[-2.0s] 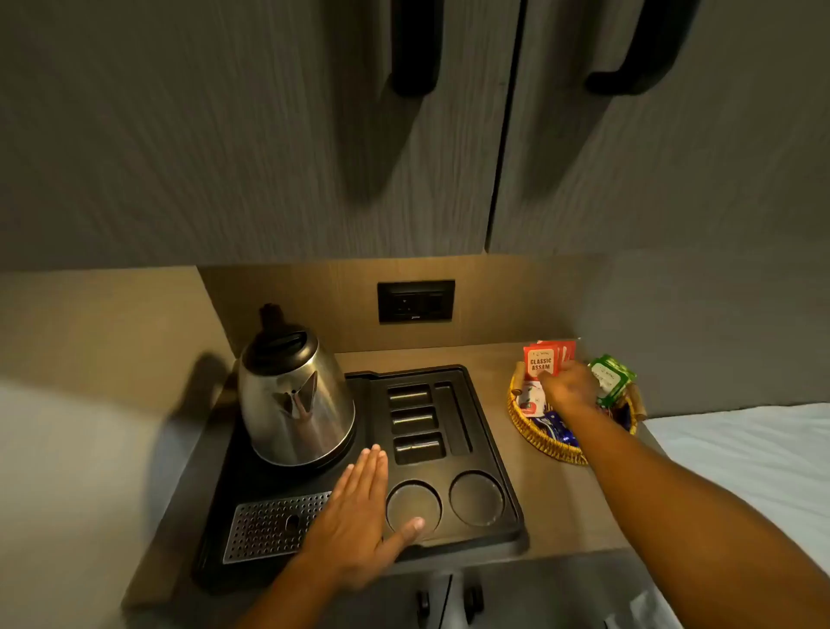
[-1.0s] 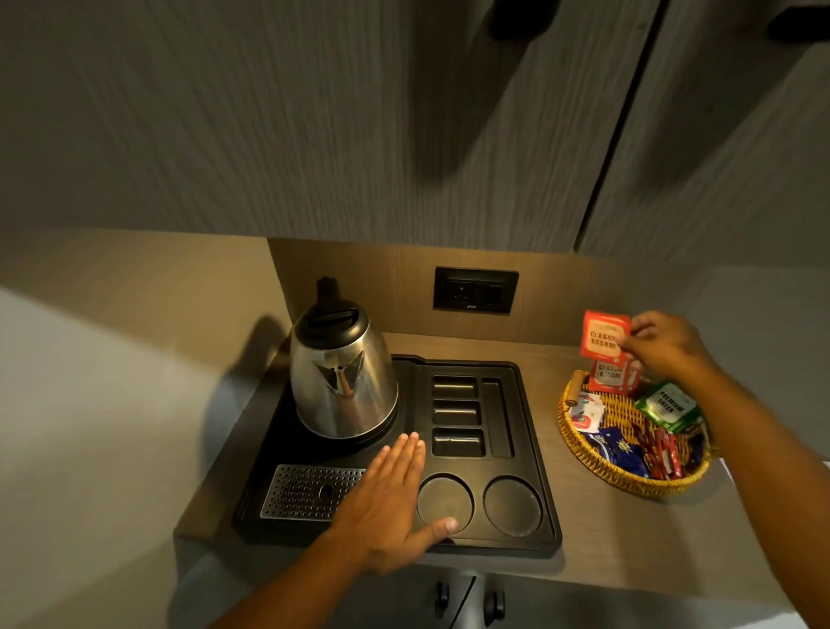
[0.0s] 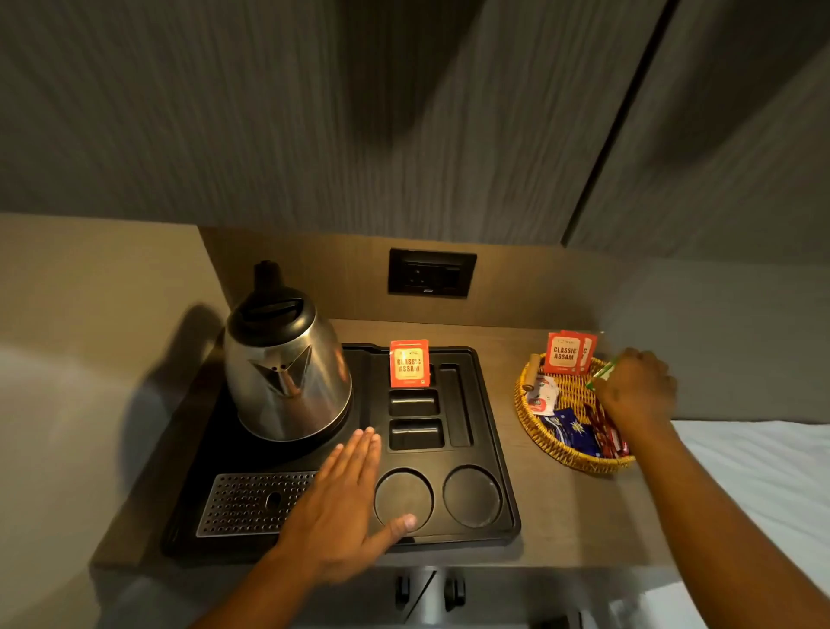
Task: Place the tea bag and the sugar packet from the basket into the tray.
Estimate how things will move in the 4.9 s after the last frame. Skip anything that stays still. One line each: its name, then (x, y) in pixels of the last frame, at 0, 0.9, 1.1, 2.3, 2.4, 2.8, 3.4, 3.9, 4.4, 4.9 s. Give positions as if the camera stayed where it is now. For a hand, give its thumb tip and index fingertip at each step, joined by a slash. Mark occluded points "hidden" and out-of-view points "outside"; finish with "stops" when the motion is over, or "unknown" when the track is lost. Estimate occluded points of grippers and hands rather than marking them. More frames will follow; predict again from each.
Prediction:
green tea bag: (600, 375) (581, 345) (451, 367) (409, 391) stops
white sugar packet: (541, 396) (541, 396) (541, 396) (540, 401) (544, 398) (424, 419) (418, 431) stops
blue sachet: (572, 431) (572, 431) (572, 431) (572, 431) (572, 431) (572, 431) (557, 421) (543, 381) (449, 387) (449, 387)
right hand: (598, 377)/(622, 369) (579, 340)/(577, 329) (458, 358)/(451, 349) (541, 402)/(539, 396) (549, 397)/(545, 399) (426, 415)/(424, 411) (549, 434)/(574, 426) (521, 392)/(532, 401) (561, 388)/(567, 396) (599, 419)/(620, 415)

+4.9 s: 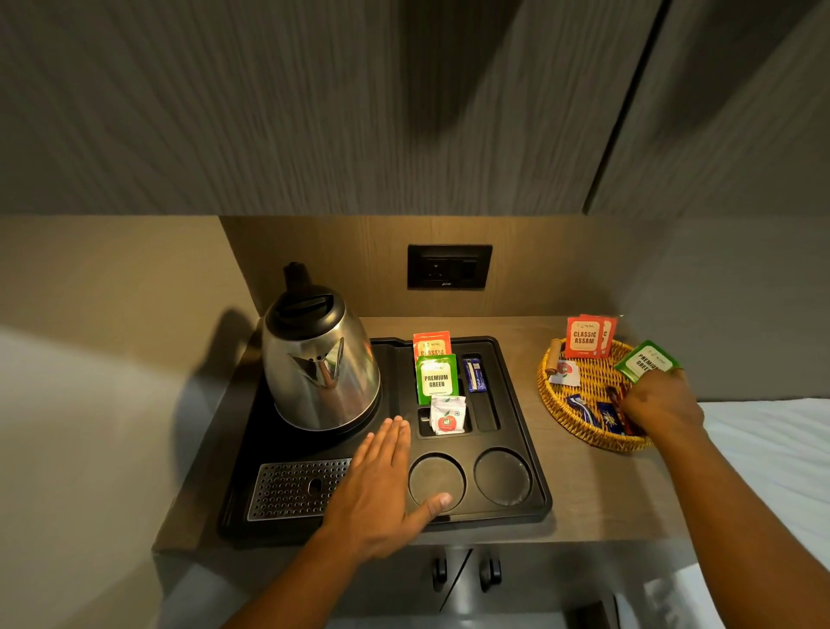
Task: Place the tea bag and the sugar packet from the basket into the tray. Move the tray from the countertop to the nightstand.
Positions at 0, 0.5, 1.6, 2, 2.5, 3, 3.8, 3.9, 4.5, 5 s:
red Classic Assam tea bag: (432, 345) (432, 345) (432, 345) (432, 345) (452, 325) (746, 399) hidden hidden hidden hidden
green tea bag: (436, 377) (436, 377) (436, 377) (436, 377) (455, 355) (706, 427) hidden hidden hidden hidden
white sugar packet: (447, 415) (447, 415) (447, 415) (447, 415) (464, 396) (705, 482) hidden hidden hidden hidden
blue sachet: (475, 375) (475, 375) (475, 375) (475, 375) (498, 355) (779, 444) hidden hidden hidden hidden
red coffee stick sachet: (620, 406) (543, 376) (478, 400) (478, 400) (502, 387) (767, 484) hidden hidden hidden hidden
black tray with steel kettle: (389, 428) (389, 428) (394, 436) (394, 435) (399, 415) (613, 485) hidden hidden hidden hidden
left hand: (450, 492)/(408, 416) (451, 492)/(409, 416) (262, 412)/(247, 419) (259, 395)/(258, 416) (248, 375)/(249, 387) (447, 364)/(434, 379) outside unknown
right hand: (624, 398)/(645, 393) (549, 382)/(558, 386) (508, 393)/(515, 412) (509, 387)/(511, 418) (542, 378)/(546, 397) outside unknown

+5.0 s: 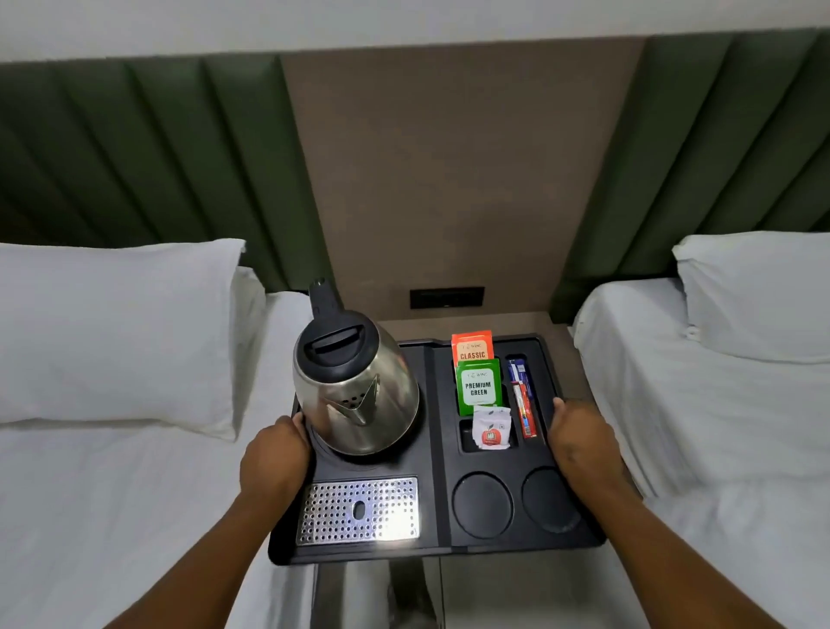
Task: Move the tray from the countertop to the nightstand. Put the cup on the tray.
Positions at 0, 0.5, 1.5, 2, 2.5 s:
red Classic Assam tea bag: (472, 348) (443, 325) (437, 330) stops
green tea bag: (479, 386) (445, 343) (439, 347) stops
white sugar packet: (492, 428) (452, 368) (444, 362) stops
blue sachet: (519, 372) (469, 342) (458, 342) stops
red coffee stick sachet: (525, 410) (472, 360) (459, 356) stops
black tray with steel kettle: (434, 447) (420, 368) (418, 360) stops
white cup: (508, 361) (508, 361) (508, 361) (501, 360) (441, 383)
white cup: (532, 359) (532, 359) (532, 359) (521, 354) (463, 380)
left hand: (297, 406)/(297, 433) (350, 362)/(349, 370) (480, 381)/(462, 368) (501, 376)/(490, 354) (449, 393)/(433, 373)
right hand: (555, 395)/(555, 423) (485, 347)/(485, 357) (521, 367)/(532, 346) (505, 363)/(523, 348) (455, 388)/(469, 368)

